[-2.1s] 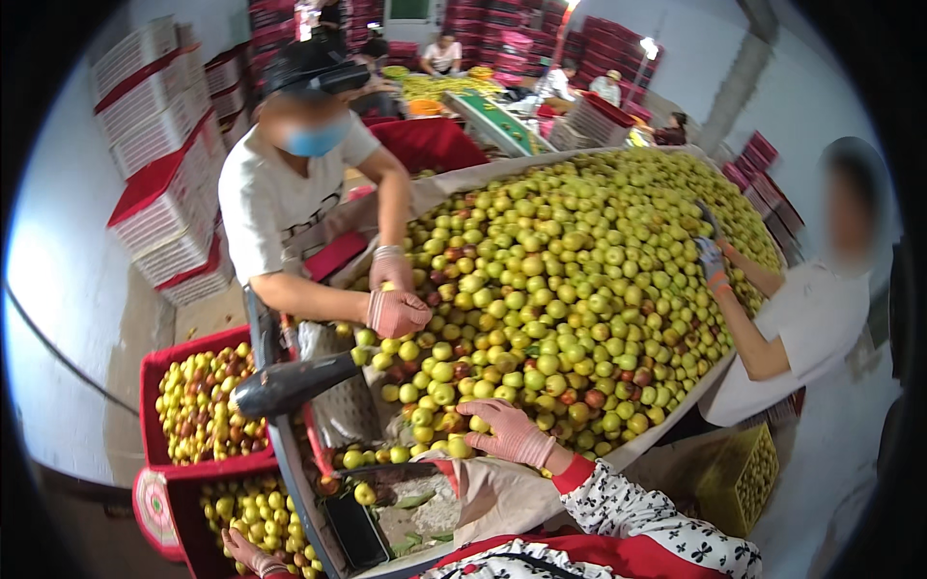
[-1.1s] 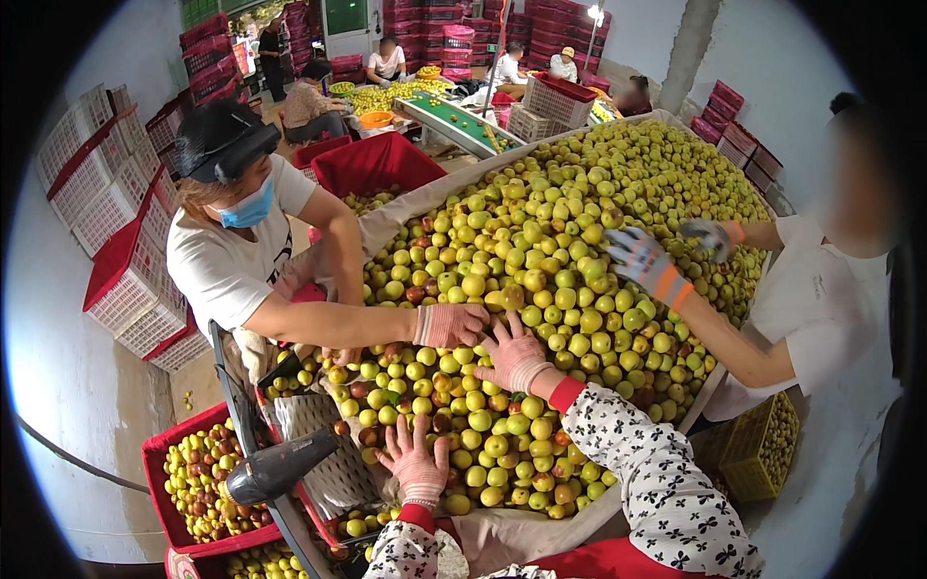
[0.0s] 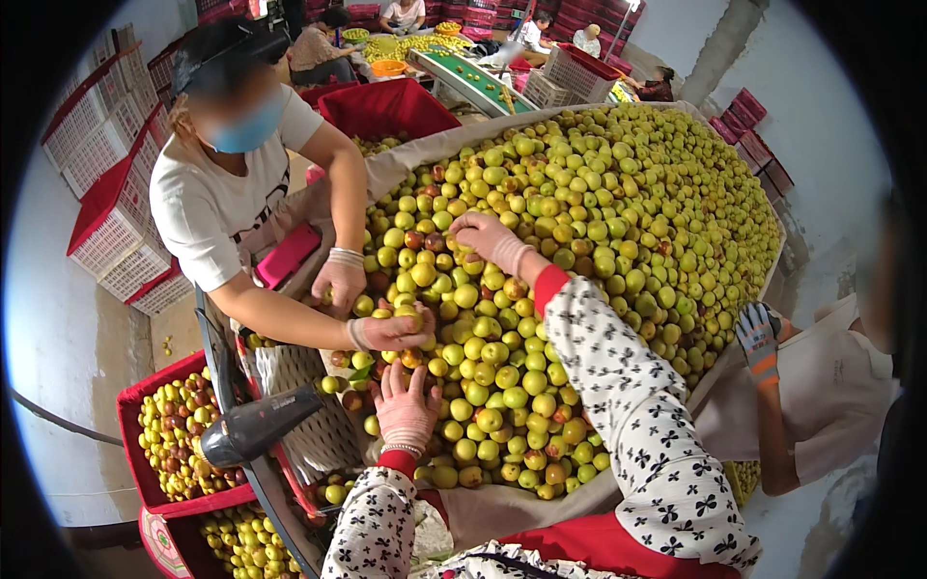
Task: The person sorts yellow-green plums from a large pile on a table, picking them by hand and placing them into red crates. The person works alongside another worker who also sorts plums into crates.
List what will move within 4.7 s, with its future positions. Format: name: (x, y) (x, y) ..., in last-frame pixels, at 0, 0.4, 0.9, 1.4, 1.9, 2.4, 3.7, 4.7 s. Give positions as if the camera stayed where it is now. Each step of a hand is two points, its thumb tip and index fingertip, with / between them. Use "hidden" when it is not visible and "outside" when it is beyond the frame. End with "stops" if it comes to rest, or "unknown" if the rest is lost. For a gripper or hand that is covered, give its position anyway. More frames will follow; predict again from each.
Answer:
handful of yellow-green plums: hidden hidden hidden hidden hidden hidden (421, 476) (420, 501)
left hand: (434, 391)/(419, 368) (434, 390)/(420, 367) (458, 348)/(463, 321) (439, 386)/(439, 376) (473, 357)/(470, 340) (417, 325)/(395, 309) (369, 464)/(417, 448) (364, 496)/(401, 471)
right hand: (455, 239)/(451, 235) (493, 345)/(479, 332) (450, 458)/(432, 438) (533, 445)/(528, 437) (519, 446)/(515, 438) (516, 445)/(511, 437) (558, 299)/(557, 289) (553, 439)/(556, 387)

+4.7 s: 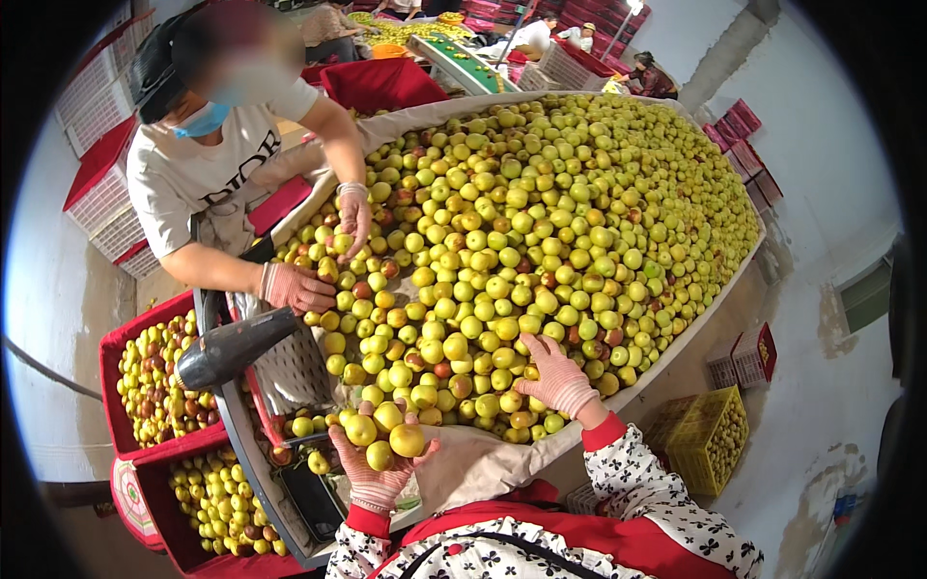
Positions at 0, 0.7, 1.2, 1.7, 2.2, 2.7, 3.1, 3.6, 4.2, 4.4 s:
handful of yellow-green plums: (384, 434) (407, 457) (390, 468) (384, 474) (374, 476) (368, 475) (232, 480) hidden hidden hidden
yellow-green plum: hidden hidden hidden hidden hidden hidden hidden (431, 369) (322, 467) (329, 469)
left hand: (328, 425)/(367, 401) (353, 444)/(395, 427) (336, 457)/(375, 438) (330, 465)/(368, 445) (323, 470)/(357, 449) (314, 468)/(345, 446) (204, 503)/(208, 469) (224, 509)/(218, 502) (311, 480)/(315, 439) (303, 479)/(316, 446)
right hand: (519, 386)/(523, 334) (417, 374)/(405, 309) (467, 426)/(446, 417) (401, 389)/(384, 372) (442, 336)/(443, 327) (416, 366)/(408, 341) (443, 362)/(439, 345) (426, 379)/(424, 373) (339, 487)/(312, 436) (348, 490)/(329, 439)

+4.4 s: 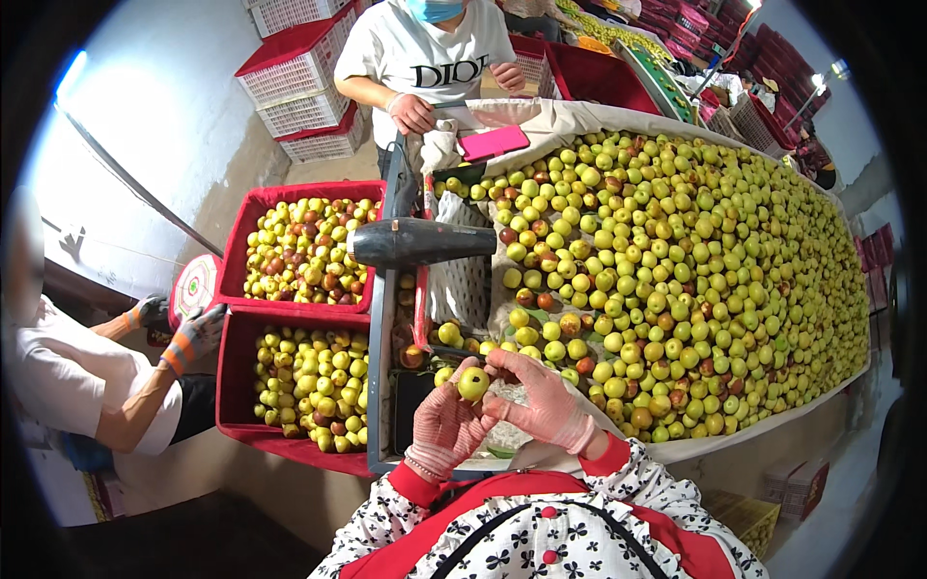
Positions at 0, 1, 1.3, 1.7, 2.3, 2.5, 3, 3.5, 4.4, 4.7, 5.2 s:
left hand: (444, 382)/(468, 359) (501, 340)/(503, 317) (517, 338)/(511, 312) (515, 338)/(508, 318) (512, 338)/(504, 324) (509, 336)/(503, 321) (503, 332)/(498, 320) (505, 334)/(501, 323) (505, 329)/(502, 321) stops
right hand: (486, 409)/(492, 356) (636, 310)/(649, 282) (616, 272)/(622, 244) (549, 225)/(543, 211) (520, 206)/(519, 205) (525, 227)/(519, 225) (565, 219)/(547, 202) (625, 153)/(617, 143) (593, 248)/(581, 227) (591, 270)/(585, 241) (575, 258)/(573, 261)

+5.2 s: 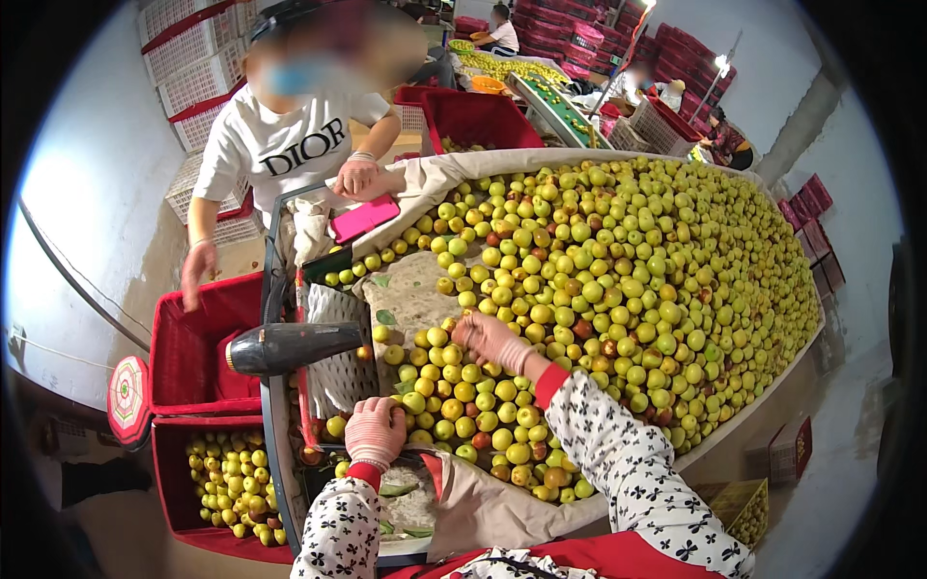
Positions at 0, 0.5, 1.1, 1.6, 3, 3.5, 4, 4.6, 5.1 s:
left hand: (398, 411)/(395, 405) (405, 414)/(402, 406) (404, 410)/(401, 402) (461, 400)/(478, 369) (434, 424)/(427, 408) (439, 466)/(450, 445) (429, 453)/(436, 443) (450, 446)/(447, 425) (443, 443)/(443, 425)
right hand: (456, 329)/(459, 329) (484, 308)/(485, 300) (534, 446)/(544, 423) (514, 457)/(520, 439) (527, 458)/(530, 451) (518, 469)/(522, 432) (420, 410)/(417, 372) (484, 389)/(481, 356) (518, 345)/(520, 313)

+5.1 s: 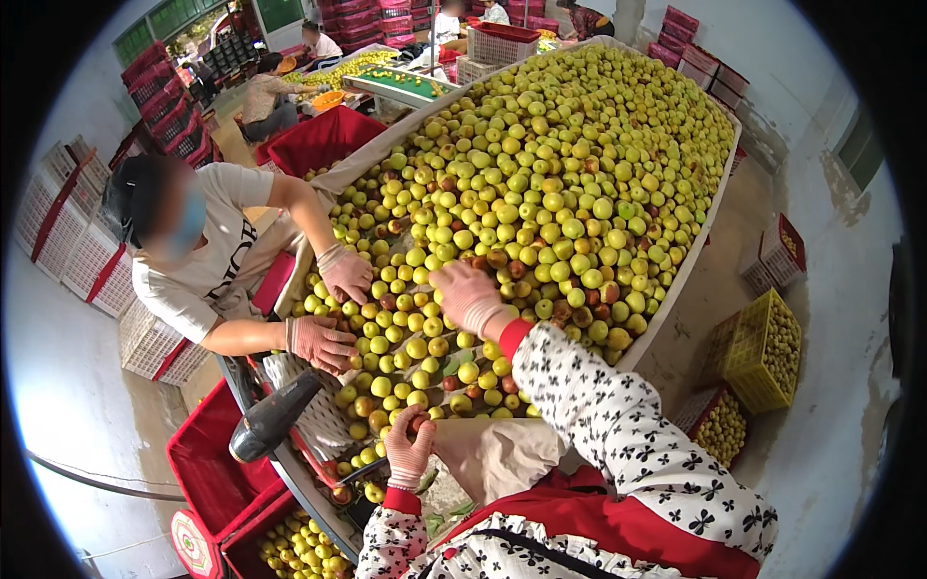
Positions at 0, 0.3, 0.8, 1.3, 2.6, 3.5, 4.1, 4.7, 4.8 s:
handful of red and yellow plums: (417, 423) (414, 424) (420, 422) (416, 422) (425, 422) (430, 434) (430, 476) (310, 504) (260, 491)
left hand: (430, 423)/(421, 408) (428, 423)/(421, 410) (432, 421)/(423, 408) (431, 422)/(421, 407) (437, 425)/(428, 410) (434, 432)/(430, 418) (395, 471)/(416, 461) (280, 507)/(290, 503) (238, 495)/(246, 491)
right hand: (445, 308)/(430, 282) (439, 348)/(421, 320) (478, 283)/(475, 277) (443, 374)/(435, 356) (388, 342)/(380, 309) (392, 370)/(390, 369) (385, 434)/(377, 426) (434, 409)/(425, 405) (457, 397)/(447, 391)

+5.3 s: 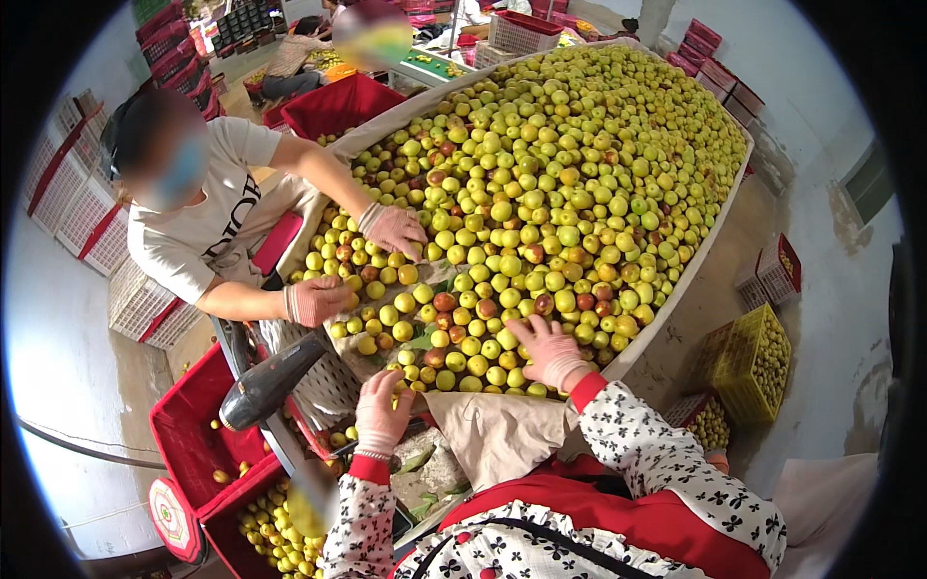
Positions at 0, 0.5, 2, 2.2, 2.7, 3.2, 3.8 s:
left hand: (405, 391)/(399, 376) (443, 402)/(439, 399) (440, 401)/(431, 403) (439, 402)/(433, 403) (437, 404)/(430, 406) (427, 389)/(425, 393) (415, 347)/(441, 339)
right hand: (528, 369)/(514, 323) (425, 372)/(410, 326) (404, 371)/(388, 326) (449, 288)/(444, 278) (485, 308)/(487, 291) (520, 281)/(518, 271) (448, 371)/(441, 345)

